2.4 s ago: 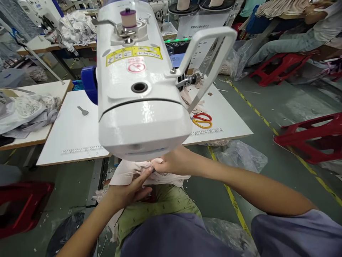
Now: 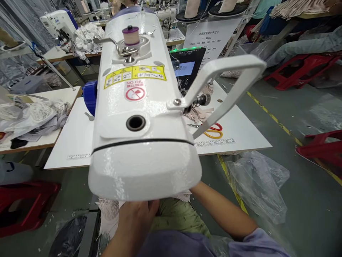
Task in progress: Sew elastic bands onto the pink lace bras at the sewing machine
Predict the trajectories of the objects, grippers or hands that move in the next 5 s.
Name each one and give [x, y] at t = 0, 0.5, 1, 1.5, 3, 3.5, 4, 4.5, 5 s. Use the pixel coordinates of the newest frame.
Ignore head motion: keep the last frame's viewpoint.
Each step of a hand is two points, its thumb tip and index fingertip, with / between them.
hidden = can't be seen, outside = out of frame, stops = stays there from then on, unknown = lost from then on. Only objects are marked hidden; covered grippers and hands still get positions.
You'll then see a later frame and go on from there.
pink lace bra: [179, 198] [178, 196] [164, 190] [177, 217] [165, 198] [159, 199] [150, 210] [145, 208] [146, 206]
red and yellow scissors: [212, 131] [212, 131] [212, 131] [212, 131] [211, 127] [200, 223] [169, 228] [171, 231] [170, 224]
left hand: [152, 194]/[153, 175] [152, 194]/[151, 173] [154, 195]/[140, 174] [169, 243]/[175, 221] [149, 203]/[148, 215] [147, 198]/[149, 206] [147, 206]/[150, 217] [144, 203]/[144, 215] [142, 201]/[143, 213]

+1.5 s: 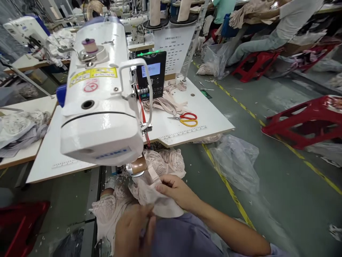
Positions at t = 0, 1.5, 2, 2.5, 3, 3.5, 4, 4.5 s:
pink lace bra: [159, 194] [151, 184] [145, 185] [138, 195] [134, 195] [134, 193] [138, 188] [154, 187]
red and yellow scissors: [185, 119] [185, 118] [181, 194] [158, 202] [162, 204] [162, 199] [182, 118] [182, 118]
left hand: [154, 216]/[157, 197] [136, 189]/[138, 202] [134, 186]/[138, 194] [135, 193]/[139, 202] [131, 190]/[133, 202] [130, 190]/[133, 201] [138, 193]/[143, 201] [148, 207]/[151, 188]
right hand: [155, 186]/[156, 192] [188, 120]/[183, 116] [188, 199]/[179, 185] [164, 209]/[156, 197] [168, 218]/[157, 200] [164, 205]/[157, 195] [163, 166]/[159, 154] [162, 171]/[163, 176]

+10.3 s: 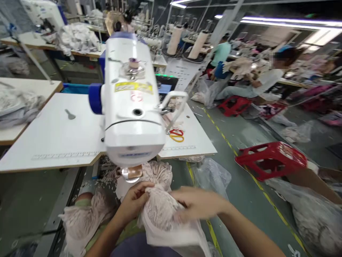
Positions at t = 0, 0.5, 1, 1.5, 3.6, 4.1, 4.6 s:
pink lace bra: [163, 213] [157, 200] [159, 203] [150, 219] [137, 201] [140, 203] [145, 190]
pink elastic strap: hidden [168, 117] [162, 130] [167, 184] hidden hidden hidden
left hand: [151, 195]/[153, 190] [146, 193]/[149, 194] [151, 191]/[157, 192] [149, 191]/[152, 199] [135, 176]/[142, 181] [132, 179]/[138, 170] [131, 181]/[136, 176]
right hand: [173, 221]/[168, 214] [168, 121]/[170, 120] [165, 136]/[167, 134] [155, 202]/[153, 198] unknown

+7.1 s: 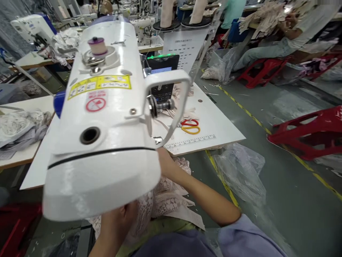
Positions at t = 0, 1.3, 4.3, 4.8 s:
pink lace bra: [155, 206] [150, 200] hidden hidden
left hand: [133, 192]/[137, 183] [133, 185]/[131, 191] unknown

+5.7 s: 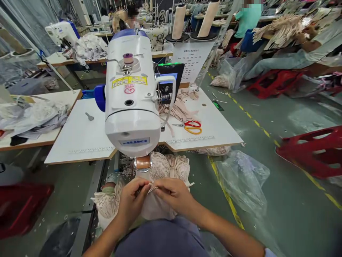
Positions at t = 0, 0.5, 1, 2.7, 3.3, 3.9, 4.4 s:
pink lace bra: [155, 206] [155, 202] [155, 202] [158, 178] [159, 176] [156, 177] [154, 186]
left hand: [148, 185]/[152, 186] [150, 191]/[153, 190] [152, 187]/[151, 191] [139, 171]/[143, 169] [140, 171]/[146, 169] [136, 171]/[141, 168] [142, 176]/[144, 181]

